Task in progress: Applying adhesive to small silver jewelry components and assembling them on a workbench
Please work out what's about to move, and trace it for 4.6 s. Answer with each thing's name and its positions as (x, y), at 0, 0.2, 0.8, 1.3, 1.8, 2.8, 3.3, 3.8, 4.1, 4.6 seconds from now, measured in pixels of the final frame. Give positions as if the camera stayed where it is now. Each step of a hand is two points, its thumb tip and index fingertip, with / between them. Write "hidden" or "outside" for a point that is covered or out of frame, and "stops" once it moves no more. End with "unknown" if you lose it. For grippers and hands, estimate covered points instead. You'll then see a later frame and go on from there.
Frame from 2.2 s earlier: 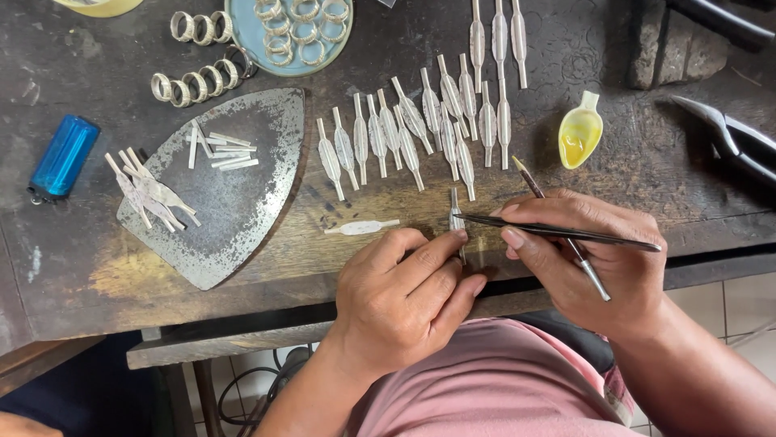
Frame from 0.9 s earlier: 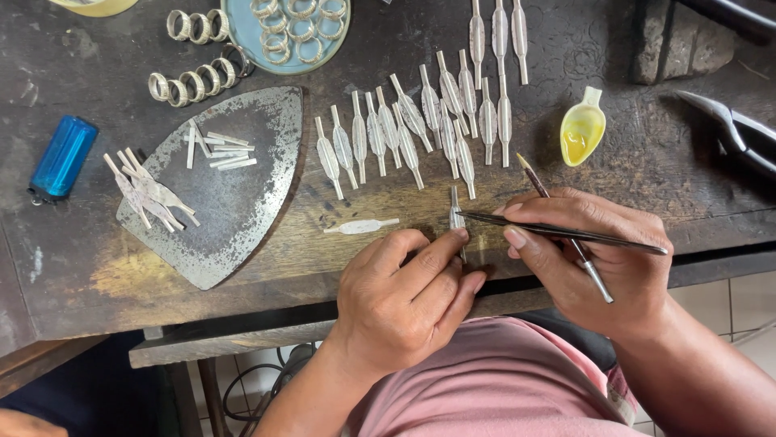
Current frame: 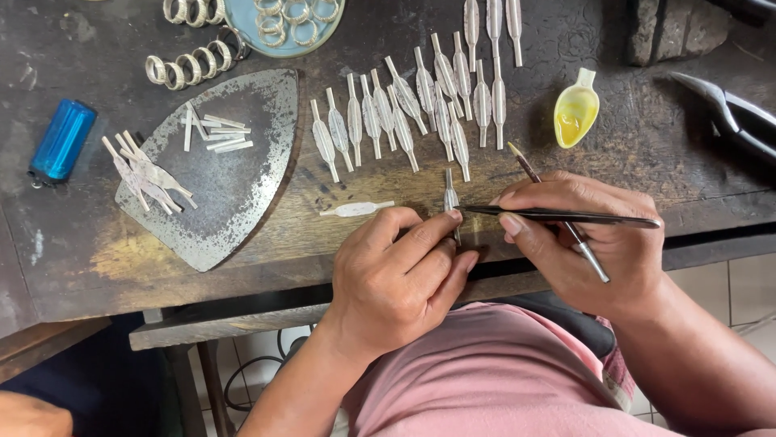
black tweezers: (559, 215) (558, 217) (568, 236) (558, 238) (557, 238) (558, 234) (554, 235) (556, 232) (566, 226) (568, 224)
thin glue brush: (559, 212) (555, 212) (568, 229) (555, 231) (554, 230) (557, 227) (553, 225) (556, 224) (568, 221) (573, 219)
left hand: (474, 247)/(450, 254) (471, 249)/(445, 258) (442, 236)/(437, 249) (442, 235)/(437, 248) (443, 235)/(439, 246) (445, 239)/(442, 248) (445, 236)/(434, 253) (442, 245)/(433, 249) (438, 247)/(432, 250) (441, 252)/(434, 255)
right hand: (504, 213)/(505, 203) (503, 213)/(506, 205) (510, 236)/(514, 228) (506, 237)/(508, 228) (505, 234)/(504, 227) (507, 228)/(507, 220) (504, 229)/(506, 220) (505, 227)/(509, 218) (513, 222)/(518, 213) (514, 226)/(517, 213)

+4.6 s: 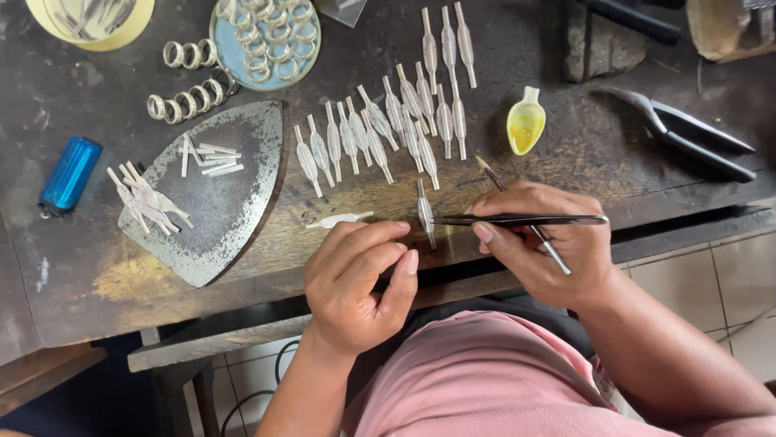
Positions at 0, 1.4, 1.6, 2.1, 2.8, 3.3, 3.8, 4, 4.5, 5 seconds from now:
black tweezers: (520, 220) (526, 220) (526, 223) (520, 225) (520, 221) (521, 221) (548, 265) (527, 283) (497, 295) (494, 288)
thin glue brush: (524, 215) (532, 219) (530, 221) (522, 221) (521, 218) (522, 218) (554, 257) (536, 273) (506, 283) (501, 276)
left hand: (411, 250)/(406, 254) (422, 279)/(405, 300) (429, 281)/(414, 292) (443, 282)/(429, 278) (442, 281)/(428, 273) (442, 281)/(427, 275) (446, 284)/(429, 271) (417, 266)/(412, 264) (399, 260)/(397, 260) (395, 258)/(395, 262)
right hand: (476, 226)/(477, 214) (485, 225)/(479, 221) (486, 225)/(484, 221) (476, 231)/(478, 225) (475, 222)/(476, 222) (475, 223)/(478, 218) (503, 255)/(509, 243) (491, 268)/(495, 257) (468, 273)/(472, 266) (467, 266)/(467, 260)

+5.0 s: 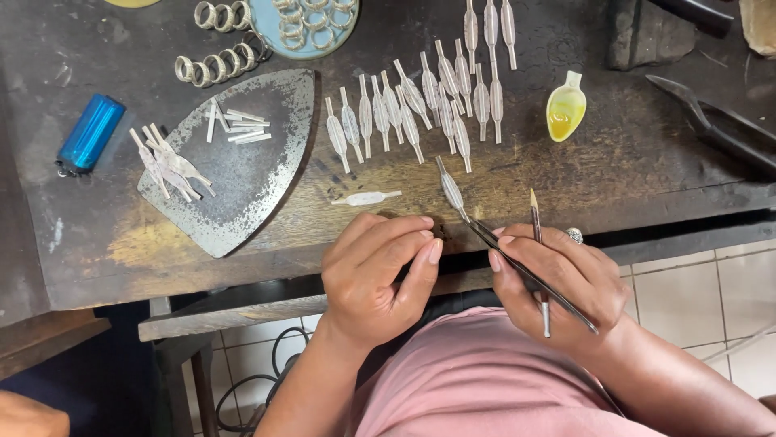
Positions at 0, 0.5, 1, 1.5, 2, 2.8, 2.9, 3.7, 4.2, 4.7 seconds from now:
black tweezers: (531, 276) (534, 282) (559, 290) (566, 293) (557, 283) (550, 298) (540, 303) (525, 292) (516, 256) (520, 258)
thin glue brush: (540, 263) (541, 269) (566, 280) (576, 289) (566, 283) (558, 292) (548, 294) (534, 283) (526, 248) (531, 246)
silver ring blank with raised strip: (451, 189) (452, 195) (452, 216) (452, 216) (452, 219) (452, 219) (452, 219) (453, 204) (443, 173) (441, 171)
left hand: (434, 237)/(432, 242) (435, 240)/(431, 242) (440, 241)/(435, 241) (418, 244)/(440, 210) (418, 242)/(440, 200) (418, 240)/(440, 193) (417, 242)/(440, 193) (414, 238)/(420, 210) (412, 244)/(417, 217) (411, 243)/(412, 216)
right hand: (503, 252)/(503, 246) (503, 257)/(505, 251) (516, 280)/(523, 262) (533, 286)/(535, 269) (525, 277)/(528, 260) (516, 282)/(522, 266) (507, 281)/(513, 268) (497, 268)/(502, 259) (491, 235)/(494, 226) (491, 234)/(496, 224)

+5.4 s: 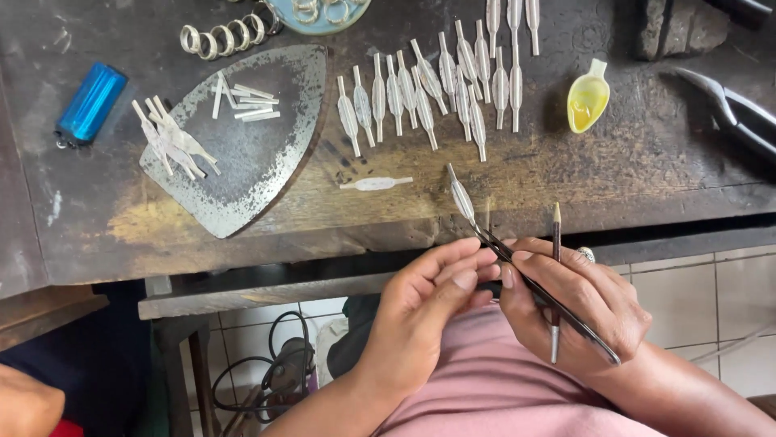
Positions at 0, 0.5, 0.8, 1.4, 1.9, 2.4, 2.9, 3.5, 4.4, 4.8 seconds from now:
black tweezers: (546, 293) (550, 312) (595, 289) (621, 221) (639, 179) outside (690, 3) (752, 6) (678, 47) (667, 45)
thin glue brush: (555, 283) (558, 303) (605, 286) (635, 228) (669, 197) outside (702, 16) (752, 27) (677, 50) (674, 47)
silver ring blank with raised strip: (462, 198) (459, 218) (460, 225) (491, 256) (512, 233) (558, 76) (539, 95) stops
left hand: (470, 275)/(482, 247) (471, 258)/(487, 243) (478, 264)/(492, 259) (499, 300)/(510, 298) (479, 293)/(491, 269) (447, 267)/(454, 243) (450, 267)/(454, 240) (452, 264)/(453, 236) (438, 254)/(441, 231) (445, 255)/(444, 227)
right hand: (512, 264)/(521, 256) (519, 284)/(525, 274) (553, 278)/(562, 259) (596, 225)/(581, 212) (613, 174)/(605, 182) outside/(672, 7) (637, 8)/(638, 34) (674, 24)/(665, 32) (618, 47)/(624, 36) (621, 43)/(621, 29)

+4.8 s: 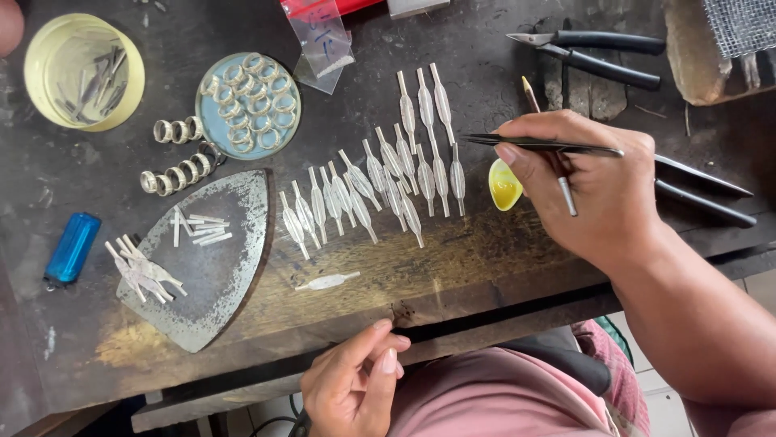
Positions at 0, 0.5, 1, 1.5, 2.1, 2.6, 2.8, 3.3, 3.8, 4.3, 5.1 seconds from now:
black tweezers: (543, 144) (539, 151) (553, 158) (557, 178) (543, 390) (495, 356) (496, 358) (495, 367) (527, 347) (494, 323) (494, 304)
thin glue brush: (549, 146) (545, 154) (553, 161) (554, 181) (520, 357) (501, 342) (504, 344) (506, 354) (528, 335) (496, 315) (502, 276)
left hand: (387, 350)/(385, 321) (388, 354)/(383, 325) (386, 356)/(380, 328) (382, 359)/(376, 331) (380, 345)/(380, 321) (367, 355)/(374, 328) (369, 348)/(372, 324) (377, 347)/(380, 327) (327, 344)/(323, 332) (290, 319)/(290, 310) (265, 336)/(266, 321)
right hand: (503, 147)/(502, 133) (502, 155)/(500, 144) (506, 159)/(506, 159) (514, 181)/(508, 189) (490, 365)/(478, 345) (462, 362)/(462, 343) (467, 359)/(464, 345) (466, 366)/(461, 349) (481, 333)/(487, 324) (458, 324)/(455, 297) (472, 306)/(474, 291)

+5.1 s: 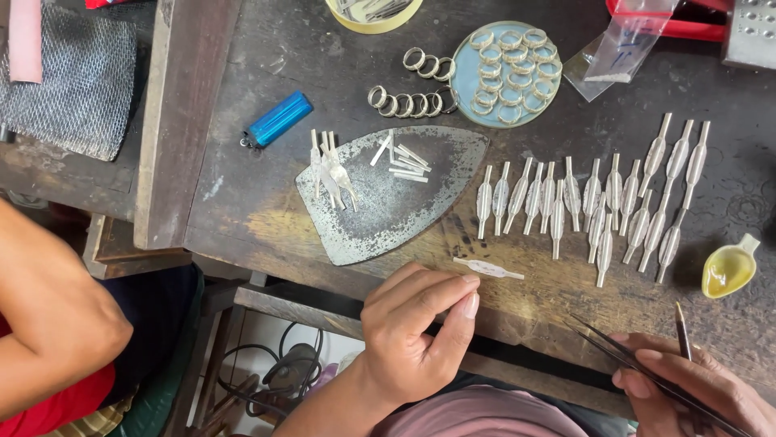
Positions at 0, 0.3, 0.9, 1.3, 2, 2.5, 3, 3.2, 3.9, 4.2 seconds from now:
black tweezers: (661, 380) (649, 375) (648, 376) (642, 373) (628, 355) (630, 351) stops
thin glue brush: (687, 358) (684, 353) (685, 353) (685, 352) (693, 338) (694, 334) stops
flat silver ring blank: (341, 175) (341, 175) (341, 175) (341, 175) (327, 182) (352, 198) stops
flat silver ring blank: (326, 175) (326, 175) (326, 175) (326, 175) (310, 180) (293, 179) (299, 179) (298, 183) (301, 199) (300, 222)
left hand: (470, 295)/(476, 282) (472, 291)/(475, 278) (458, 294)/(463, 279) (444, 281)/(447, 267) (328, 207)/(313, 187) (318, 218)/(316, 201) (312, 218)/(312, 210) (305, 213)/(294, 187) (313, 213)/(315, 205) (303, 182)/(299, 158)
right hand: (630, 369)/(639, 355) (632, 379)/(634, 351) (632, 387)/(637, 354) (630, 386)/(634, 360) (624, 394)/(651, 351) unknown

